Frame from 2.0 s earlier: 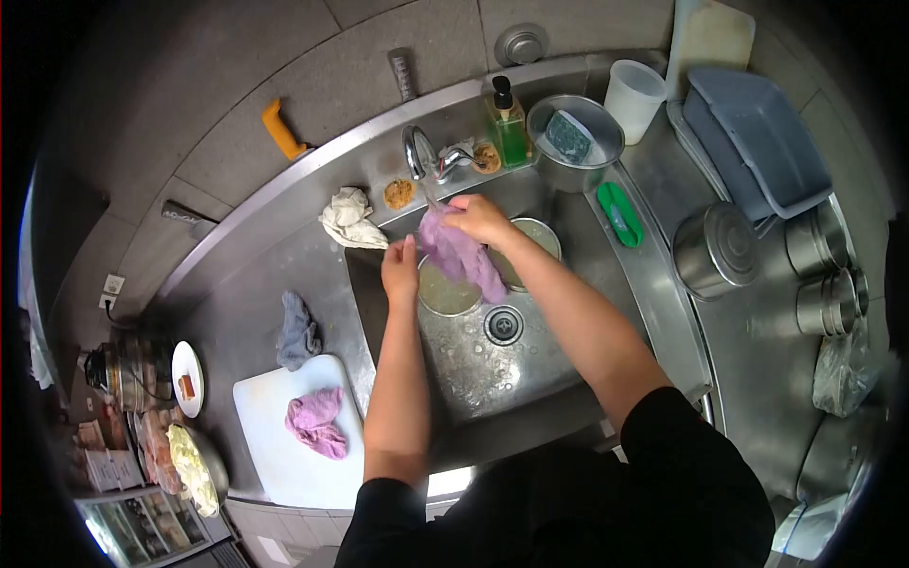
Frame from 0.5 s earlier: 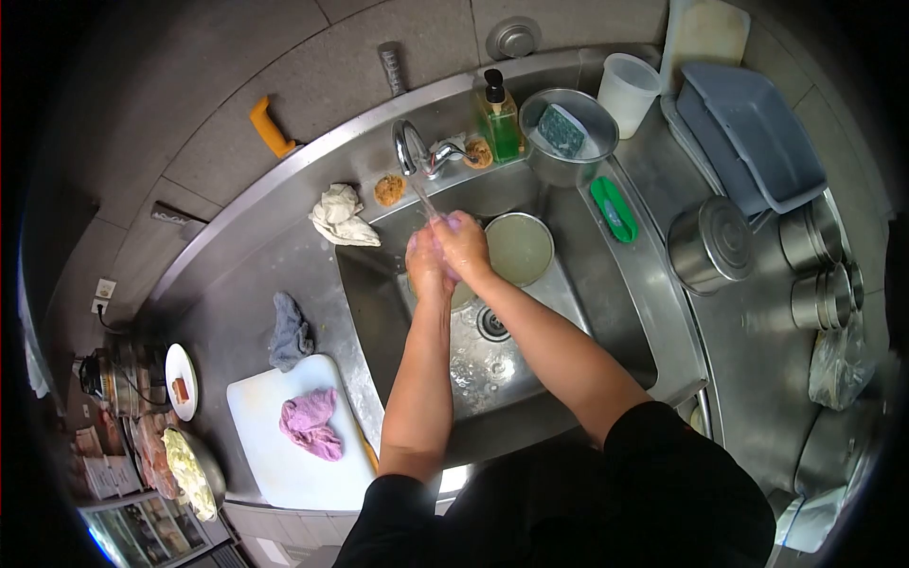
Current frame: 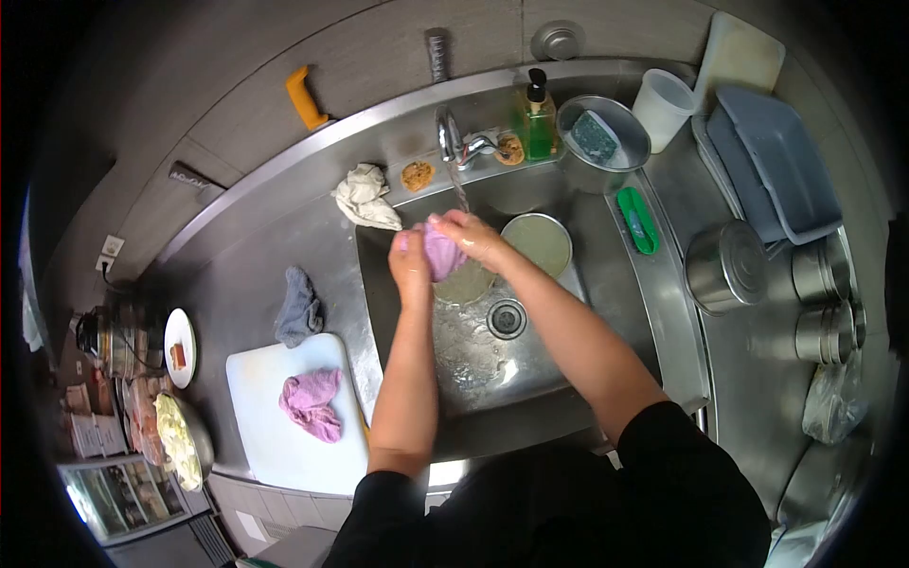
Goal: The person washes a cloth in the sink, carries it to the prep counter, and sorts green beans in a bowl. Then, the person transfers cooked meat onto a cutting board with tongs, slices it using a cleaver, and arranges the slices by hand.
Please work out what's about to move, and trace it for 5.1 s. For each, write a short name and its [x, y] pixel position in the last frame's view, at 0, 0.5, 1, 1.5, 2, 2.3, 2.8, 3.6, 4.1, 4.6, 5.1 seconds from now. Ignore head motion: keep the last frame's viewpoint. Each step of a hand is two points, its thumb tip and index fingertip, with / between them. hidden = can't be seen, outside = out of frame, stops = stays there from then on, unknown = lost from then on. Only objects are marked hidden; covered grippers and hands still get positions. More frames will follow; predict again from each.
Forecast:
light purple cloth: [439, 251] [329, 262] stops
gray cloth: [297, 308] [292, 309] [352, 297] [453, 267] [471, 216] [463, 246] [488, 244] [468, 228] [476, 232] [481, 259] [469, 248]
left hand: [415, 225]/[423, 231] [298, 282]/[269, 298] [376, 299]/[351, 296] [434, 225]/[451, 231] [466, 196]/[467, 198] [438, 218]/[433, 234] [462, 214]/[460, 200] [446, 211]/[467, 228] [451, 204]/[471, 208] [466, 209]/[481, 216] [445, 217]/[443, 229]
right hand: [435, 211]/[437, 222] [436, 208]/[442, 217] [448, 208]/[446, 211] [460, 211]/[456, 226] [480, 212]/[492, 211] [474, 187]/[477, 194] [448, 192]/[454, 193] [451, 198]/[454, 194] [465, 184]/[483, 189] [466, 201]/[475, 215] [476, 231]/[477, 218]

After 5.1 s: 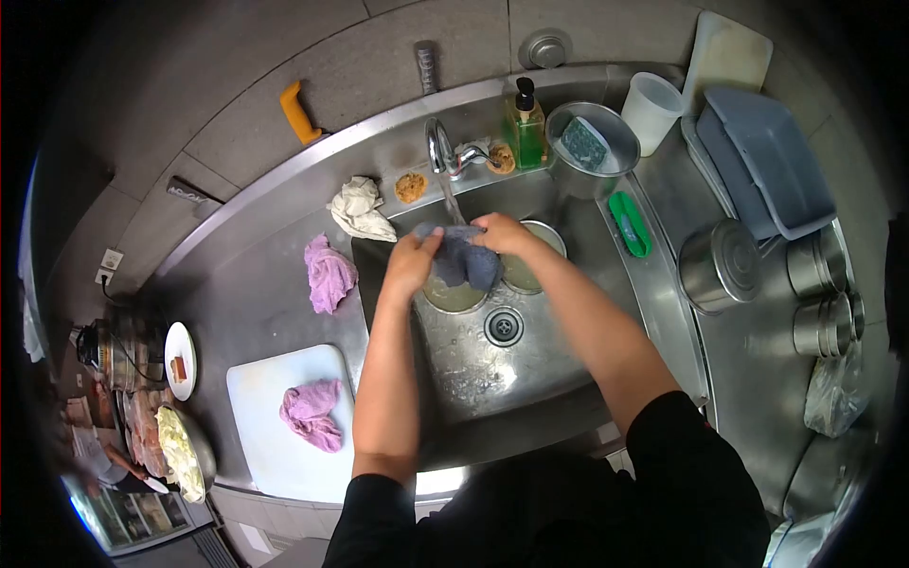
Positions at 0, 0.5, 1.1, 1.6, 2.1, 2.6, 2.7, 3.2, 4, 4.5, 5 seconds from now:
gray cloth: [463, 257] [463, 243] [463, 250] [459, 224] [463, 246] [462, 255] [470, 247] [465, 267] [469, 231] [456, 241] [465, 249]
left hand: [438, 227]/[437, 239] [442, 211]/[472, 222] [441, 220]/[460, 220] [446, 213]/[454, 209] [444, 211]/[451, 209] [451, 230]/[452, 239] [453, 227]/[453, 225] [453, 228]/[463, 218] [435, 231]/[455, 224] [436, 227]/[459, 233] [439, 209]/[459, 215]
right hand: [469, 240]/[471, 227] [422, 262]/[434, 239] [462, 204]/[459, 217] [437, 221]/[462, 199] [448, 204]/[464, 199] [449, 211]/[460, 211] [443, 198]/[454, 196] [469, 234]/[461, 199] [434, 247]/[444, 239] [443, 215]/[454, 213] [462, 209]/[471, 217]

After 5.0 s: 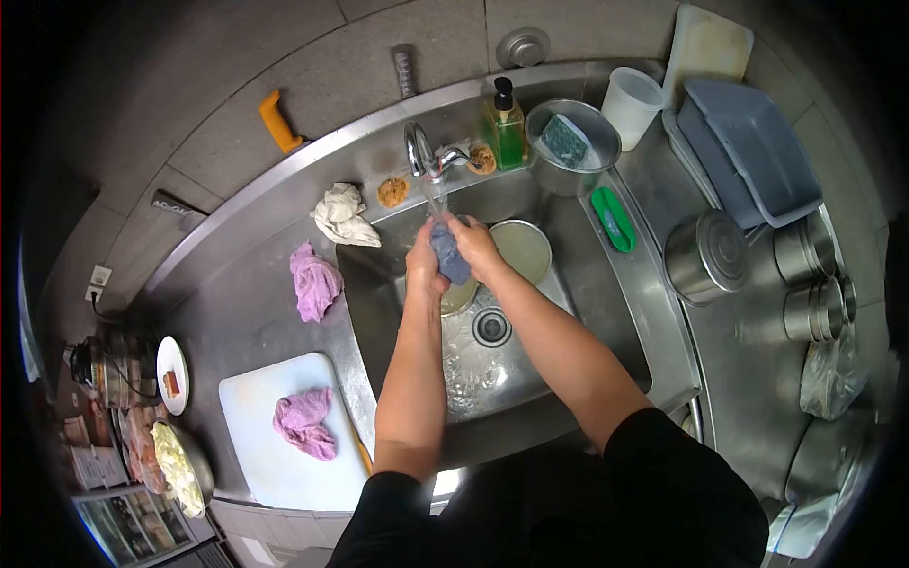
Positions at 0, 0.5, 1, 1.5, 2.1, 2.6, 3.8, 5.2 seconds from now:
light purple cloth: [314, 281] [314, 281] [314, 281] [314, 281] [317, 269] [417, 373] hidden hidden
gray cloth: [449, 251] [452, 236] [446, 266] [331, 269] [342, 290] [417, 406] outside hidden
pinkish purple cloth: [304, 422] [304, 422] [304, 422] [304, 422] [304, 422] [304, 422] [294, 428] [248, 525]
chrome faucet handle: [454, 153] [454, 153] [454, 153] [454, 153] [458, 158] [441, 167] hidden hidden
left hand: [421, 212]/[442, 218] [427, 225]/[437, 223] [427, 246]/[436, 246] [309, 244]/[289, 241] [347, 288]/[326, 276] [420, 387]/[404, 370] outside outside
right hand: [444, 212]/[454, 219] [436, 223]/[451, 220] [440, 242]/[441, 248] [412, 216]/[417, 211] [461, 165]/[466, 156] [446, 284]/[447, 278] [296, 439]/[277, 434] [245, 531]/[244, 529]

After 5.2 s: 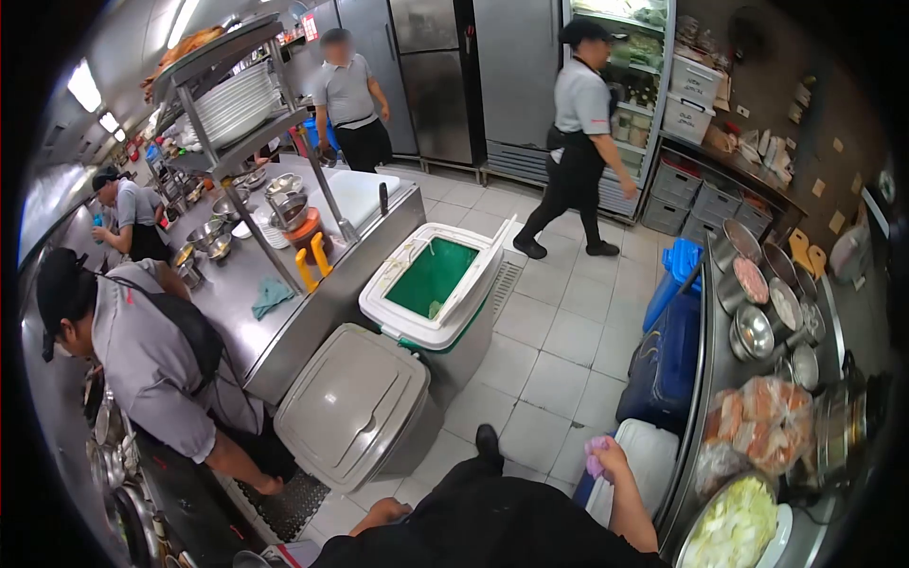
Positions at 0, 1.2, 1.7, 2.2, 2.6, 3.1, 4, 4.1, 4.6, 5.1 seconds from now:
pinkish purple cloth: [595, 454] [635, 260] [579, 229] [521, 214] [506, 212] [479, 206] [433, 178] [426, 172] [430, 157] [363, 144]
left hand: [411, 508]/[397, 508] [526, 311]/[515, 327] unknown
right hand: [592, 446]/[595, 437] [627, 246]/[626, 246] [568, 216]/[568, 219] [514, 202]/[514, 203] [501, 202]/[497, 203] [472, 199]/[468, 201] [425, 172]/[423, 174] [420, 166]/[418, 168] [420, 156]/[423, 158] [395, 156]/[400, 155]

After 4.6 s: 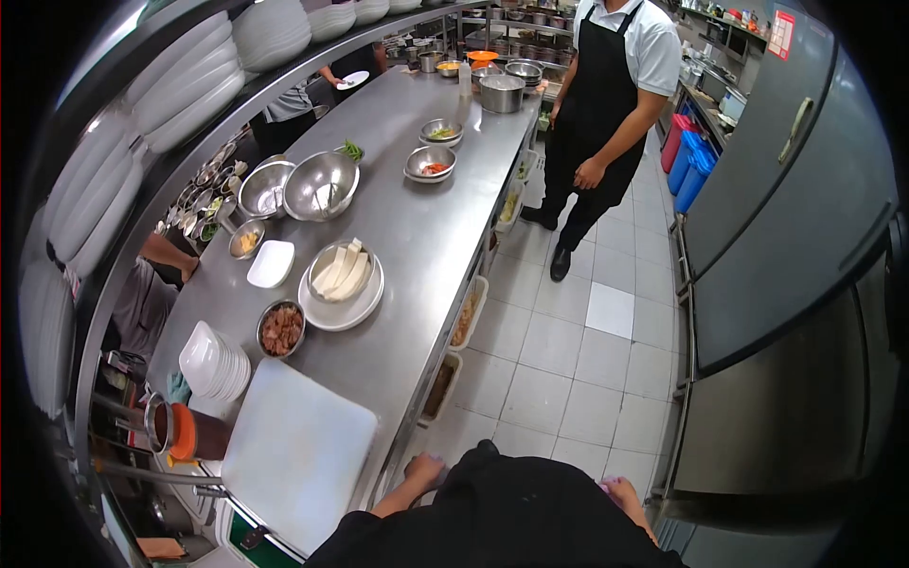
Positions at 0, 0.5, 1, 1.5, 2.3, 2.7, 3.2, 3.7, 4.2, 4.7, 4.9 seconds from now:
light purple cloth: hidden [496, 302] [432, 217] [418, 223] [408, 223] [399, 225] [402, 224] [394, 223] [421, 188] stops
gray cloth: hidden [496, 332] [455, 239] [449, 243] [433, 236] [434, 233] [432, 232] [429, 226] [453, 197] stops
pinkish purple cloth: [611, 488] [613, 339] [583, 173] [502, 108] [437, 110] [353, 138] [430, 113] [468, 126] [471, 128] [475, 134] [491, 169]
left hand: [445, 457]/[430, 454] [498, 301]/[486, 302] [450, 216]/[431, 215] [447, 223]/[424, 218] [431, 217]/[414, 218] [420, 218]/[404, 222] [421, 216]/[405, 220] [416, 209]/[399, 215] [426, 200]/[419, 207] [435, 358]/[433, 384] [502, 341]/[499, 350]
right hand: [601, 479]/[607, 477] [630, 395]/[636, 403] [593, 171]/[596, 173] [516, 84]/[515, 77] [433, 113]/[432, 103] [354, 146]/[343, 139] [436, 117]/[427, 111] [476, 132]/[466, 124] [475, 132]/[467, 124] [481, 137]/[473, 129] [504, 167]/[494, 166]

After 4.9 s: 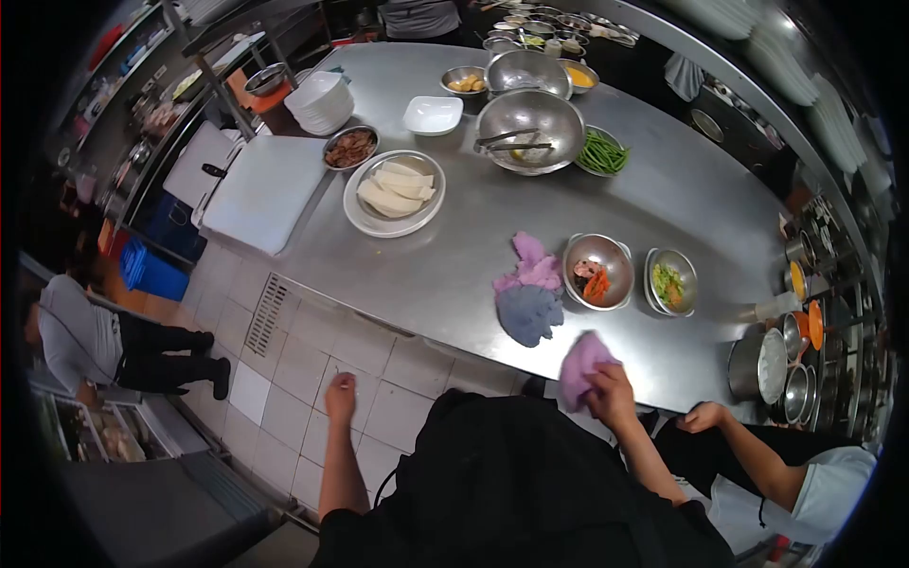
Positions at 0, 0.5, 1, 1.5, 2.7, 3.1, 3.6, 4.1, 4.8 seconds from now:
gray cloth: [530, 312] [530, 312] [514, 291] [522, 301] stops
pinkish purple cloth: [584, 369] [422, 299] [364, 273] [323, 259] [394, 262] [392, 232] stops
dish of tofu slices: [395, 192] [395, 192] [395, 192] [395, 192] [400, 182] [415, 162] stops
left hand: [351, 374]/[348, 371] [416, 294]/[403, 274] [358, 262]/[355, 250] [319, 248]/[307, 244] [390, 232]/[377, 222] [392, 205]/[383, 193] [388, 220]/[381, 204] [392, 228]/[384, 209] [394, 225]/[384, 209]
right hand: [590, 389]/[587, 374] [441, 312]/[436, 284] [506, 311]/[499, 302] [511, 307]/[506, 300] [568, 319]/[558, 315] [569, 314]/[562, 308] [583, 335]/[577, 329] [682, 335]/[682, 334] [689, 324]/[689, 324]

